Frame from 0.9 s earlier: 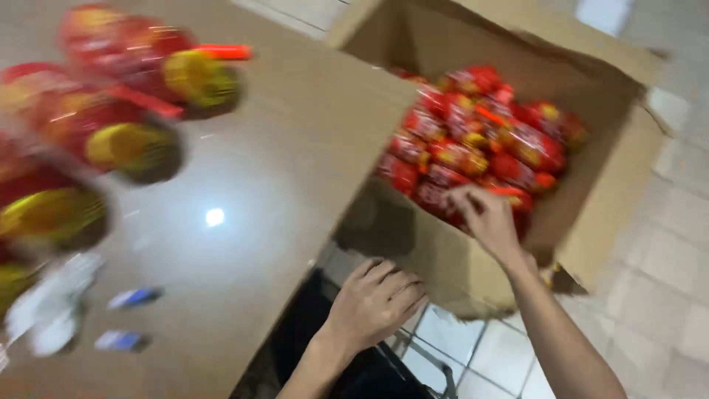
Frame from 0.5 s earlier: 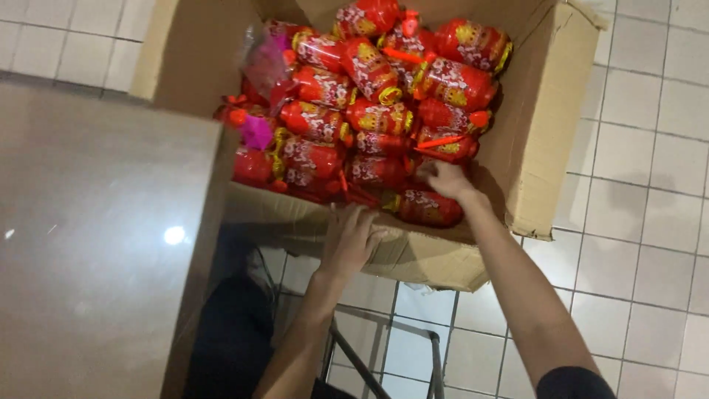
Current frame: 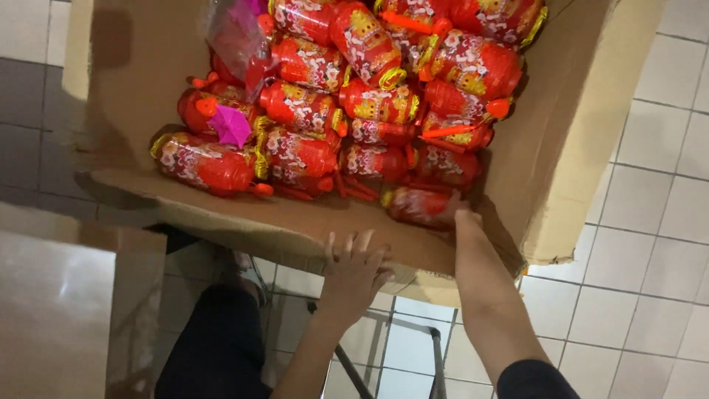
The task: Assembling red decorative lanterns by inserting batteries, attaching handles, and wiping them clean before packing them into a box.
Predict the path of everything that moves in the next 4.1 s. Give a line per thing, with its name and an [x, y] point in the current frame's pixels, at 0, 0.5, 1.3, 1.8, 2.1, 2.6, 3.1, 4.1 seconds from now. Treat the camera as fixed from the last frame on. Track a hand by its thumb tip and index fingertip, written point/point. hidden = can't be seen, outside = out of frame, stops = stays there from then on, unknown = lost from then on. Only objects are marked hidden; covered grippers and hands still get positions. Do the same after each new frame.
red lantern with yellow tassel and orange handle: [423, 206] [371, 201] [431, 390] hidden outside outside outside outside
left hand: [391, 270]/[384, 247] [391, 273]/[384, 254] outside unknown
right hand: [447, 175]/[461, 192] [376, 215]/[387, 185] outside/[506, 293] unknown

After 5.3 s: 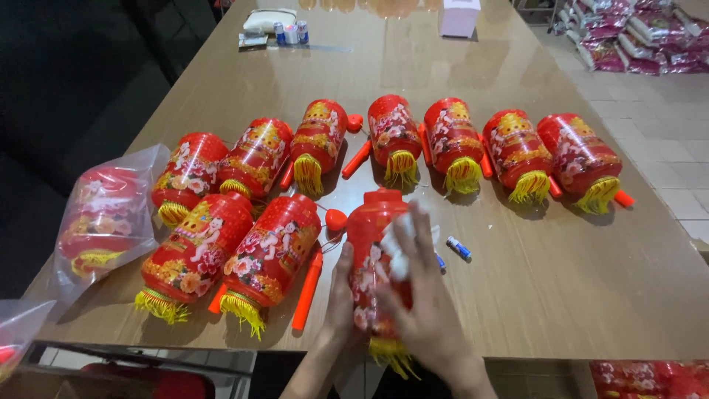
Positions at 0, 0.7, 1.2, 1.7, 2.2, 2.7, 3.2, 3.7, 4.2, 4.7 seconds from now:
red lantern with yellow tassel and orange handle: [379, 266] [372, 250] [372, 268] [385, 276] [383, 278] [379, 277] [384, 294] [388, 269] [391, 274] [383, 260]
crumpled white tissue: [397, 248] [395, 271] [419, 270] [421, 241] [424, 256] [413, 309] [406, 279] [439, 345] [467, 323] [428, 289]
left hand: [347, 244]/[381, 234] [375, 250]/[348, 213] [343, 252]/[368, 246] [345, 251]/[382, 261] [354, 257]/[369, 228] [344, 253]/[361, 229] [385, 296]/[366, 228] [343, 253]/[355, 235] [331, 268]/[380, 244] [338, 249]/[355, 242]
right hand: [376, 282]/[396, 214] [368, 309]/[388, 246] [392, 288]/[406, 244] [408, 266]/[412, 197] [414, 266]/[390, 252] [390, 346]/[411, 266] [374, 297]/[380, 231] [391, 383]/[444, 339] [449, 343]/[476, 289] [392, 324]/[384, 301]

